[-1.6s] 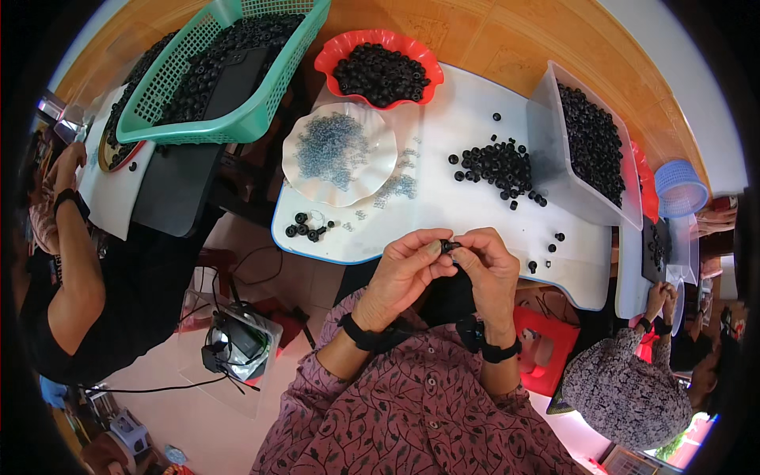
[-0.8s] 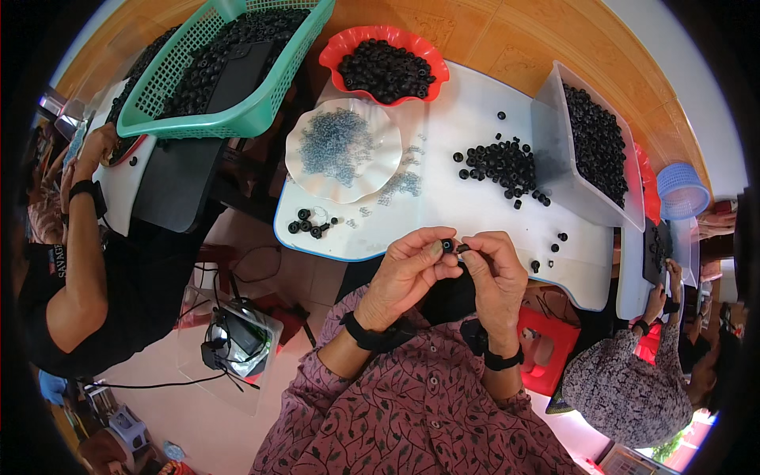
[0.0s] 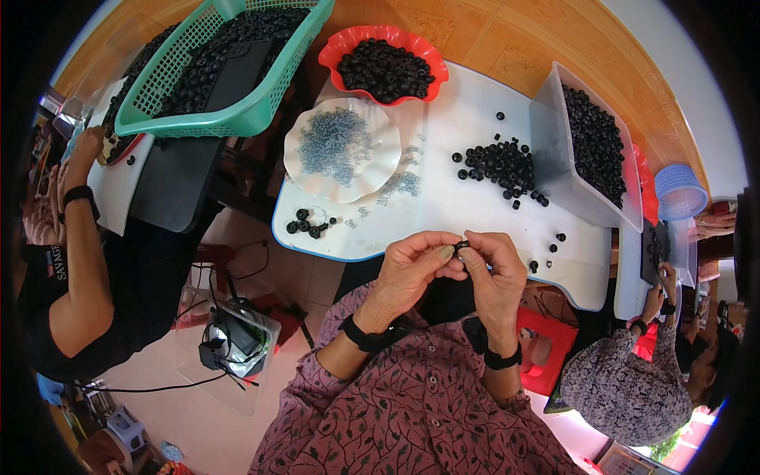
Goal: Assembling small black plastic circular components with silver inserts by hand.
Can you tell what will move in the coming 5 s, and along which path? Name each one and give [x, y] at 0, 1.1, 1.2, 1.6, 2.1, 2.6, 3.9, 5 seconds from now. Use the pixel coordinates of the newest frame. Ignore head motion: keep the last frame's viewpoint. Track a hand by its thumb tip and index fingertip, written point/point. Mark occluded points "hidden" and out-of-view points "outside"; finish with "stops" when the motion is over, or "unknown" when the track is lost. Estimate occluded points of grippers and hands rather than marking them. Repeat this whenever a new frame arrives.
black plastic wheel: [458, 247] [450, 245] [451, 246] [452, 246] [453, 249] [452, 251] hidden [457, 266]
left hand: [444, 247]/[458, 237] [439, 245]/[453, 231] [440, 245]/[453, 232] [440, 245]/[455, 232] [441, 248]/[453, 234] [441, 251]/[449, 237] [453, 266]/[455, 257] [445, 259]/[462, 253]
right hand: [465, 251]/[470, 238] [466, 251]/[467, 242] [465, 252]/[468, 243] [465, 251]/[467, 244] [465, 252]/[469, 245] [466, 256]/[468, 246] [460, 278]/[469, 270] [481, 281]/[485, 268]

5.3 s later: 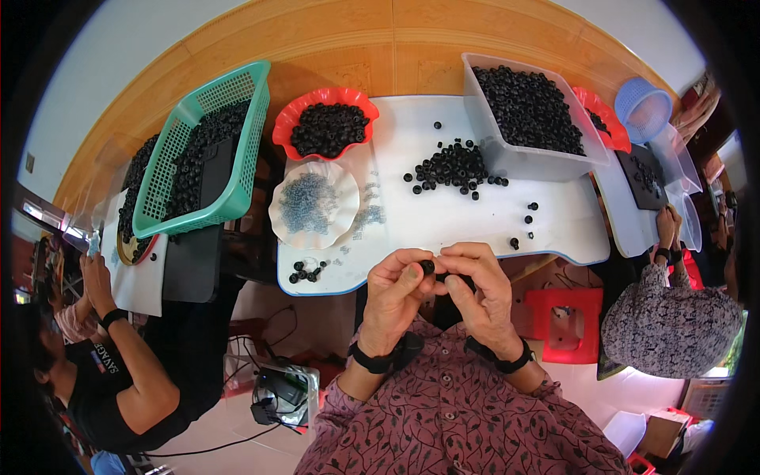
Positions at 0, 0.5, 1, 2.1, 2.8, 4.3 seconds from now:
black plastic wheel: [426, 267] [442, 272] [453, 274] [465, 274] [462, 276] [453, 276]
left hand: [412, 266]/[426, 255] [432, 274]/[442, 252] [443, 275]/[455, 256] [452, 270]/[456, 270] [449, 271]/[456, 264] [436, 273]/[461, 274]
right hand: [449, 278]/[446, 259] [449, 282]/[452, 263] [460, 285]/[465, 267] [468, 282]/[477, 268] [464, 285]/[474, 269] [440, 296]/[455, 246]

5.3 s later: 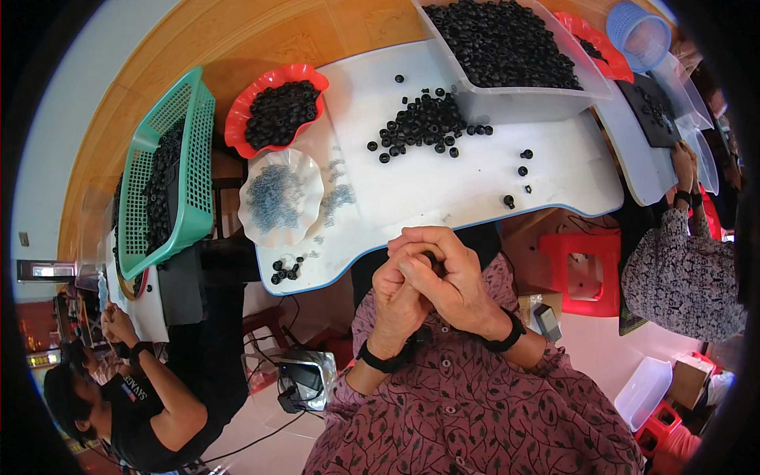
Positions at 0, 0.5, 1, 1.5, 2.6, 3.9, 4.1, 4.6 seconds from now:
black plastic wheel: [429, 258] [427, 256] [411, 249] [418, 237] [337, 120] hidden hidden hidden
left hand: [421, 266]/[426, 266] [408, 263]/[429, 262] [383, 245]/[419, 248] [403, 242]/[415, 236] [348, 223]/[360, 218] [351, 246]/[342, 239] [337, 253]/[325, 241] [339, 252]/[321, 238]
right hand: [407, 267]/[412, 231] [402, 277]/[424, 210] [419, 256]/[410, 242] [425, 240]/[409, 230] [347, 122]/[343, 124] [443, 231]/[453, 216] [441, 229]/[449, 213] [472, 204]/[474, 196]

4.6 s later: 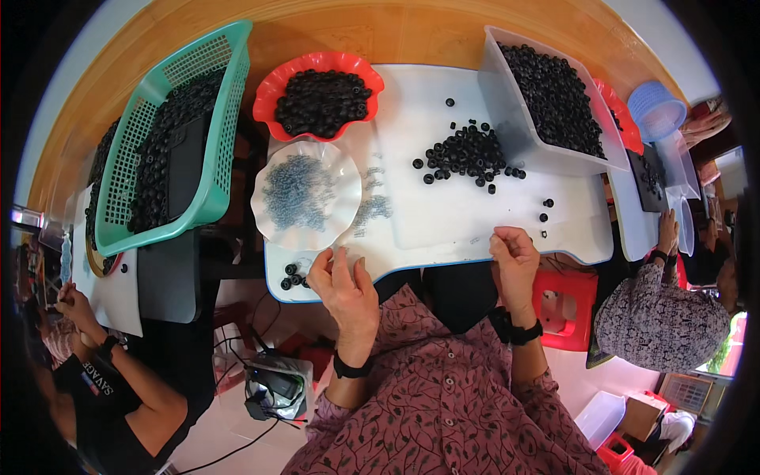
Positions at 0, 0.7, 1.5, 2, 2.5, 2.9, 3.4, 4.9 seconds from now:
tiny silver insert: hidden hidden hidden [389, 249] [389, 249] [394, 249] [420, 256] [423, 252]
left hand: [358, 265]/[343, 247] [362, 254]/[355, 238] [353, 257]/[338, 245] [365, 261]/[360, 243] [368, 257]/[365, 243] [369, 258]/[365, 247] [412, 262]/[410, 247] [408, 249]/[415, 250]
right hand: [494, 239]/[497, 232] [484, 246]/[486, 241] [484, 245]/[486, 241] [440, 261]/[441, 255] [403, 262]/[398, 250] [400, 256]/[401, 247] [426, 249]/[414, 253] [429, 254]/[427, 254]

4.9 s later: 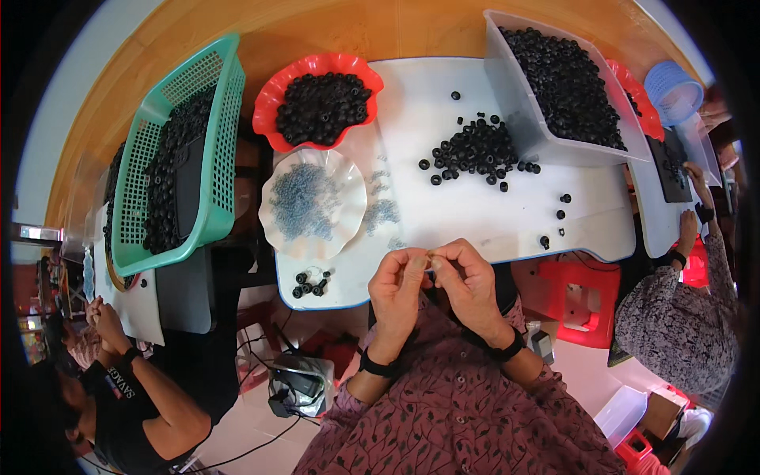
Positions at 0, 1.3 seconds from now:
tiny silver insert: [429, 261] [484, 223]
left hand: [415, 256]/[423, 256] [453, 198]/[447, 175]
right hand: [437, 261]/[435, 260] [482, 231]/[485, 227]

